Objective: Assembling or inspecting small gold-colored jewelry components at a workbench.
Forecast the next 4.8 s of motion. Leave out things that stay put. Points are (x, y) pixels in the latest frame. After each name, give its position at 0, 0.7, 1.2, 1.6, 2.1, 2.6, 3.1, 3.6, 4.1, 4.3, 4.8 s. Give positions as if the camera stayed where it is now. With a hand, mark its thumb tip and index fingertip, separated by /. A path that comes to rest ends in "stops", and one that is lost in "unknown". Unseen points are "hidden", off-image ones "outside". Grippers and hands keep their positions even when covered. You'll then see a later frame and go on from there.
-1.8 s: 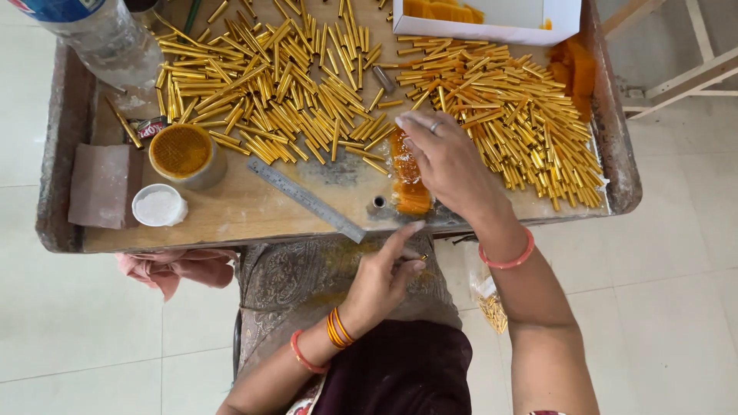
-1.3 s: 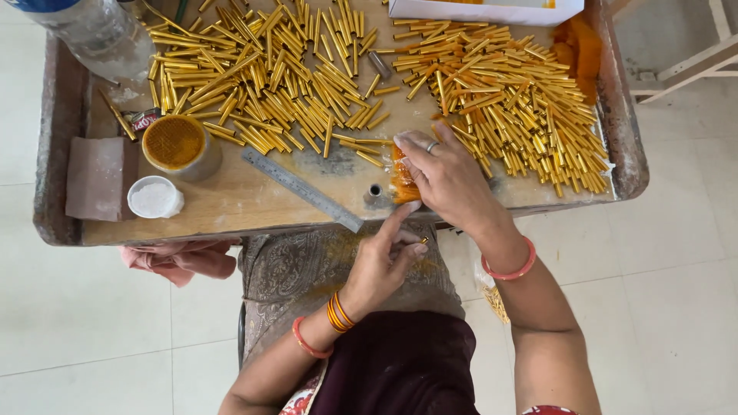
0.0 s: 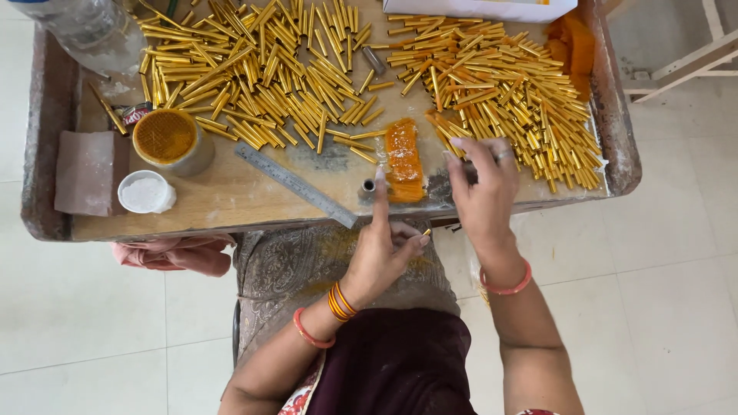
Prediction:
gold metal tube: (426, 234) (423, 236) (421, 245) (418, 251) (408, 264) (345, 213) (368, 235) (370, 243) (372, 250) (369, 252) (372, 240)
small tuft of orange bristles: hidden hidden hidden hidden hidden hidden (379, 258) (396, 253) (394, 249) (386, 251) (381, 257)
left hand: (420, 238)/(371, 174) (418, 245)/(380, 180) (420, 254)/(408, 203) (416, 257)/(409, 209) (405, 278)/(410, 252) (363, 249)/(357, 224) (366, 246)/(370, 245) (364, 250)/(362, 240) (364, 254)/(359, 247) (362, 253)/(358, 246) (363, 255)/(353, 239)
right hand: (447, 159)/(454, 149) (442, 178)/(432, 142) (419, 186)/(413, 172) (417, 181)/(419, 171) (413, 176)/(416, 167) (414, 200)/(416, 188) (384, 286)/(380, 247) (391, 251)/(396, 249) (394, 246)/(394, 239) (382, 246)/(384, 241) (372, 245)/(376, 229)

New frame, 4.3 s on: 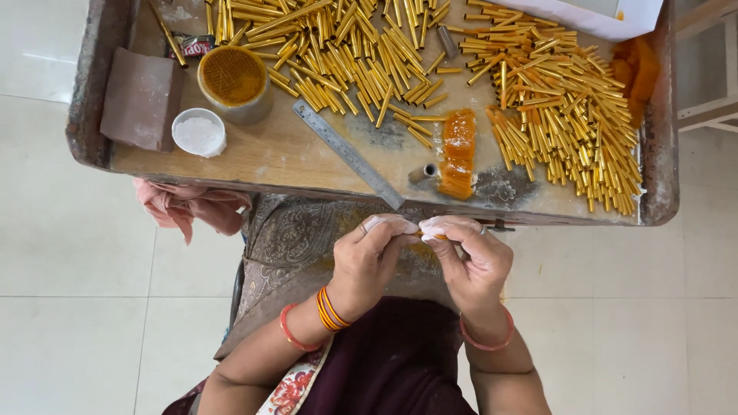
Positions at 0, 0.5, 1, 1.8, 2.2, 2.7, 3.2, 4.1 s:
gold metal tube: (416, 234) (421, 223) (442, 246) (476, 241) (419, 234) (427, 244) (430, 246) (413, 241)
small tuft of orange bristles: (436, 236) (431, 242) (427, 247) (459, 241) (412, 220) (428, 238) (433, 241) (415, 237)
left hand: (406, 234)/(407, 226) (407, 237)/(402, 219) (404, 217)/(428, 232) (429, 248)/(422, 246) (419, 238)/(426, 234) (426, 254)/(431, 246) (429, 260)/(439, 240) (411, 252)/(423, 240)
right hand: (432, 231)/(436, 225) (421, 227)/(429, 212) (448, 237)/(449, 235) (488, 242)/(485, 236) (431, 251)/(441, 243) (436, 239)/(438, 235) (445, 234)/(444, 236) (448, 191)/(458, 189)

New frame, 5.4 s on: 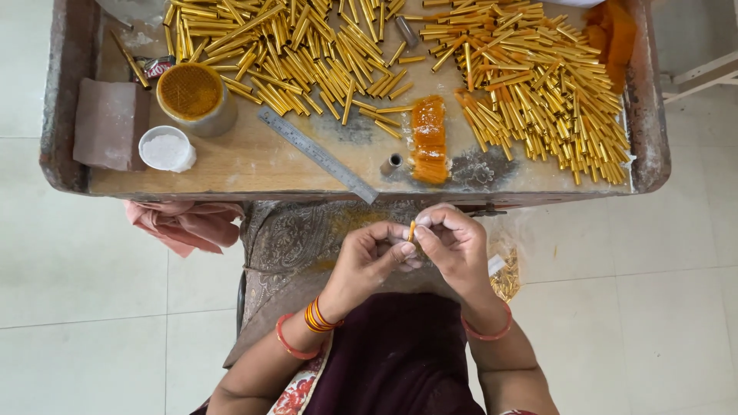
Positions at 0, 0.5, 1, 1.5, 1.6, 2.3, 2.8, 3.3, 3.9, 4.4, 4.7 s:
gold metal tube: (412, 233) (407, 245) (387, 235) (423, 209) (420, 191) (432, 184) hidden hidden (406, 174) (415, 198) (412, 244)
gold metal tube: (387, 129) (387, 129) (387, 129) (387, 129) (387, 129) (387, 129) (370, 136) (353, 143) (348, 138) stops
small tuft of orange bristles: (413, 225) (413, 231) (409, 236) (405, 209) (406, 206) (414, 185) hidden hidden hidden (398, 200) (389, 249)
left hand: (409, 246)/(415, 237) (407, 252)/(416, 230) (391, 241)/(391, 230) (394, 239)/(393, 228) (386, 234)/(384, 228) (404, 230)/(399, 221) (394, 144)/(396, 133) (362, 173)/(365, 162) (398, 248)/(423, 263) (405, 225)/(432, 244) (408, 235)/(417, 221)
right hand: (421, 230)/(421, 225) (427, 224)/(425, 223) (432, 186)/(435, 183) (428, 207)/(435, 200) (419, 187)/(425, 179) (437, 186)/(449, 178) (403, 187)/(422, 167) (393, 178)/(405, 160) (386, 189)/(404, 170) (427, 193)/(432, 182) (416, 243)/(420, 236)

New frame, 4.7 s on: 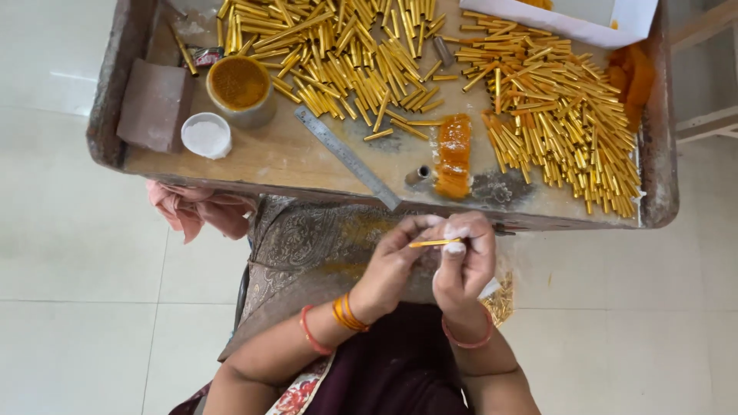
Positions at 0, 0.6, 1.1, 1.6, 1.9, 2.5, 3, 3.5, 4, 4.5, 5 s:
gold metal tube: (441, 242) (474, 244) (423, 244) (419, 252) (411, 234) (416, 220) (409, 214) (411, 214) hidden hidden hidden
gold metal tube: (378, 135) (378, 135) (378, 135) (378, 135) (378, 135) (378, 135) (378, 135) (378, 135) (399, 131) (416, 152) (462, 225)
small tuft of orange bristles: (417, 244) (448, 242) (409, 235) (404, 229) (401, 225) (405, 210) (399, 204) hidden hidden hidden hidden
left hand: (430, 235)/(440, 222) (436, 255)/(428, 221) (407, 243)/(406, 224) (406, 237)/(406, 239) (368, 217)/(378, 210) (384, 215)/(372, 189) (384, 212)/(373, 186) (384, 223)/(406, 200) (396, 145)/(392, 134) (405, 159)/(409, 151) (454, 231)/(465, 192)
right hand: (445, 241)/(448, 235) (486, 248)/(485, 238) (425, 254)/(432, 241) (419, 266)/(419, 243) (414, 245)/(414, 232) (419, 229)/(422, 212) (414, 228)/(414, 209) (415, 225)/(416, 207) (508, 166)/(519, 161) (478, 171)/(483, 165) (480, 176)/(486, 165)

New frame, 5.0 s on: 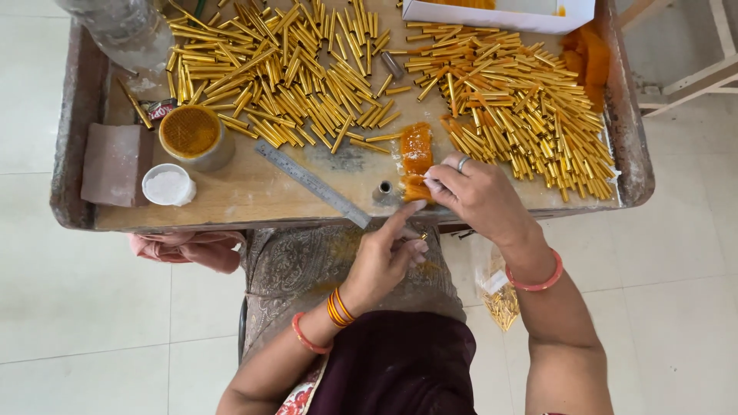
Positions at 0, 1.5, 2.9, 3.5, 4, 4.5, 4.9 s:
gold metal tube: (422, 236) (377, 262) (372, 255) (389, 250) (403, 246) (396, 244) (404, 231)
small tuft of orange bristles: hidden (393, 266) hidden hidden (393, 251) (384, 249) (391, 236)
left hand: (417, 243)/(420, 203) (375, 251)/(385, 250) (368, 256)/(364, 248) (355, 256)/(358, 247) (393, 259)/(384, 250) (384, 260)/(372, 242) (347, 236)/(336, 232)
right hand: (429, 186)/(431, 176) (403, 262)/(404, 260) (383, 259)/(377, 243) (400, 207)/(405, 204) (415, 240)/(417, 238) (413, 237)/(416, 233) (400, 208)/(406, 202)

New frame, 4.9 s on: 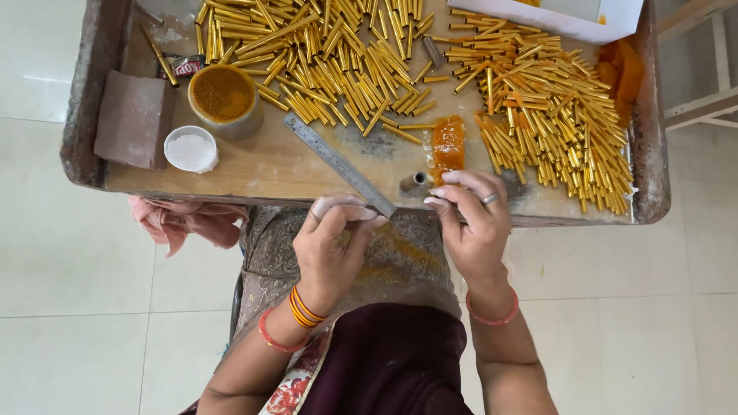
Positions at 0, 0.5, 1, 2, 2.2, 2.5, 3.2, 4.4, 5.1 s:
gold metal tube: (435, 219) (450, 203) (441, 196) (423, 181) (423, 181) (423, 181) (423, 181) (457, 247) (410, 251)
gold metal tube: (402, 135) (402, 135) (424, 139) (383, 126) (385, 141) (387, 163) (377, 165) stops
small tuft of orange bristles: (419, 223) (432, 206) hidden hidden hidden hidden hidden (433, 249) (400, 242)
left hand: (376, 218)/(367, 213) (375, 177)/(376, 158) (407, 136)/(410, 121) (386, 142)/(384, 107) (384, 169)/(376, 161) (381, 164)/(377, 155) (399, 257)/(419, 264) (441, 267)/(430, 237) (408, 258)/(410, 254)
right hand: (432, 196)/(441, 190) (455, 204)/(468, 197) (416, 184)/(432, 160) (414, 188)/(428, 171) (412, 189)/(426, 172) (411, 194)/(425, 175) (401, 198)/(418, 177) (470, 244)/(470, 237) (419, 266)/(426, 256)

